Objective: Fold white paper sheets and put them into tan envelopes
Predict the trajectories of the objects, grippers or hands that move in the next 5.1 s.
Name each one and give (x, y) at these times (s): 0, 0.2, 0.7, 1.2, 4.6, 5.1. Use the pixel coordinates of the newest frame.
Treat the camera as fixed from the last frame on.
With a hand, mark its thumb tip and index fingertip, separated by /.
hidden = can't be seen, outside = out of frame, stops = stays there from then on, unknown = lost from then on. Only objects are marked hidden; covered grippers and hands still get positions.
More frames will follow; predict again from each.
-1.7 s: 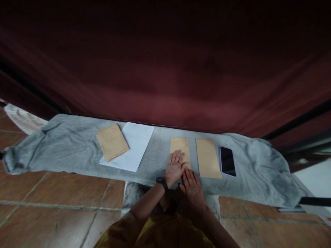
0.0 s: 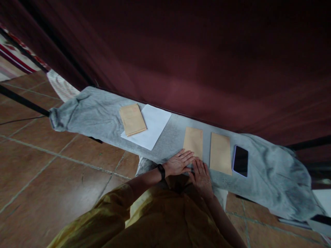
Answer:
tan envelope: (193, 144) (193, 144) (193, 144) (194, 144) (219, 149) (220, 149)
left hand: (191, 171)/(195, 159) (190, 173)/(195, 161) (189, 174)/(196, 163) (190, 174)/(195, 163) (213, 164)/(212, 155) (213, 174)/(215, 163)
right hand: (190, 173)/(193, 161) (196, 171)/(195, 161) (202, 162)/(202, 158) (200, 161)/(200, 160) (226, 170)/(226, 166) (226, 170)/(228, 166)

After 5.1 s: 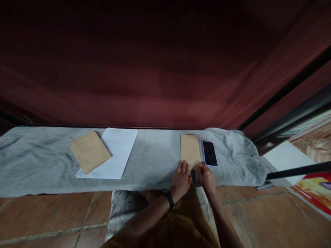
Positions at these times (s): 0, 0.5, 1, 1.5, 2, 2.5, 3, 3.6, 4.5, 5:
white paper sheet: (115, 153) (115, 153) (114, 151) (112, 151) (113, 152) (112, 152) (139, 156) (149, 159) (156, 156) (158, 154)
left hand: (190, 178)/(189, 166) (137, 169)/(134, 159) (122, 173)/(123, 165) (123, 170)/(124, 168) (122, 171)/(124, 168) (121, 171)/(124, 165) (155, 174)/(158, 171) (166, 177)/(170, 173) (142, 181)/(151, 167) (144, 180)/(151, 166)
right hand: (200, 169)/(201, 163) (181, 171)/(178, 163) (166, 177)/(162, 169) (166, 178)/(163, 169) (166, 178)/(163, 169) (166, 178)/(162, 169) (168, 176)/(164, 169) (168, 165)/(168, 159) (166, 170)/(165, 162) (156, 169)/(155, 161)

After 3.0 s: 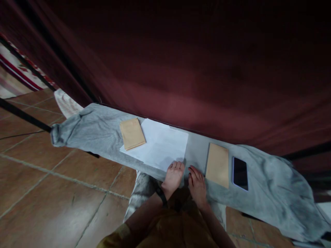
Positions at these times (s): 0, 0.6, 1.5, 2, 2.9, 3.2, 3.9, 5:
white paper sheet: (169, 149) (176, 155) (183, 155) stops
left hand: (180, 170)/(183, 169) (190, 178)/(194, 175) (167, 172)/(176, 163) (169, 172)/(177, 162) (176, 165)/(173, 155) (181, 165)/(182, 154) (180, 152)/(179, 142) (185, 145)/(185, 137)
right hand: (192, 177)/(188, 169) (193, 167)/(193, 161) (191, 171)/(191, 163) (181, 166)/(181, 158) (188, 170)/(194, 160) (189, 166)/(192, 157) (188, 155)/(190, 149) (188, 142)/(187, 136)

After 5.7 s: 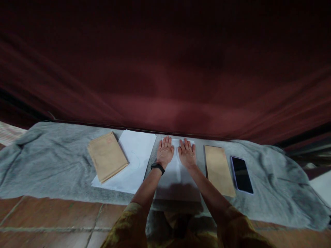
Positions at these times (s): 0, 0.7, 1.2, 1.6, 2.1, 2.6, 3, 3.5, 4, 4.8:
left hand: (172, 147)/(170, 138) (174, 180)/(175, 167) (174, 186)/(171, 172) (168, 191)/(164, 176) (176, 196)/(175, 182) (174, 196)/(172, 181) (182, 187)/(181, 174) (183, 165)/(181, 154) (183, 151)/(181, 142) (178, 188)/(180, 175)
right hand: (180, 149)/(181, 141) (178, 157)/(178, 148) (184, 187)/(186, 174) (188, 191)/(191, 177) (187, 191)/(191, 178) (188, 193)/(190, 179) stops

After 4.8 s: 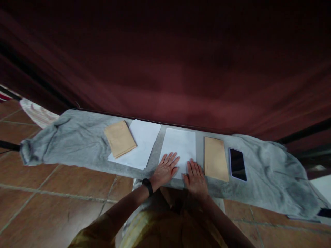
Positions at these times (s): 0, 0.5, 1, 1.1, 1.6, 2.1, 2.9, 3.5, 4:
left hand: (177, 169)/(179, 159) (177, 179)/(179, 169) (176, 179)/(180, 167) (177, 179)/(179, 168) (177, 179)/(179, 167) (176, 177)/(180, 166) (176, 177)/(178, 165) (181, 171)/(181, 160) (175, 168)/(174, 156)
right hand: (185, 175)/(188, 163) (178, 169)/(178, 160) (183, 160)/(187, 151) (180, 158)/(182, 149) (181, 147)/(183, 139) (183, 153)/(185, 145) (182, 172)/(185, 161) stops

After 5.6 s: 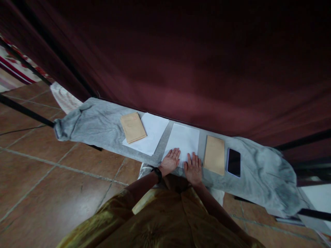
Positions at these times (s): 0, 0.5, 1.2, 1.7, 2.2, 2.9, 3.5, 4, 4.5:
left hand: (179, 160)/(180, 152) (179, 161)/(182, 153) (180, 160)/(182, 153) (184, 156)/(185, 147) (181, 142)/(180, 134) (189, 136)/(188, 129) (176, 150)/(176, 141) (178, 162)/(178, 152) (170, 164)/(172, 156)
right hand: (186, 163)/(189, 155) (186, 163)/(189, 155) (186, 163)/(189, 154) (186, 163)/(189, 154) (186, 162)/(189, 154) (185, 162)/(189, 153) (187, 162)/(189, 154) (182, 154)/(183, 147) (189, 161)/(192, 153)

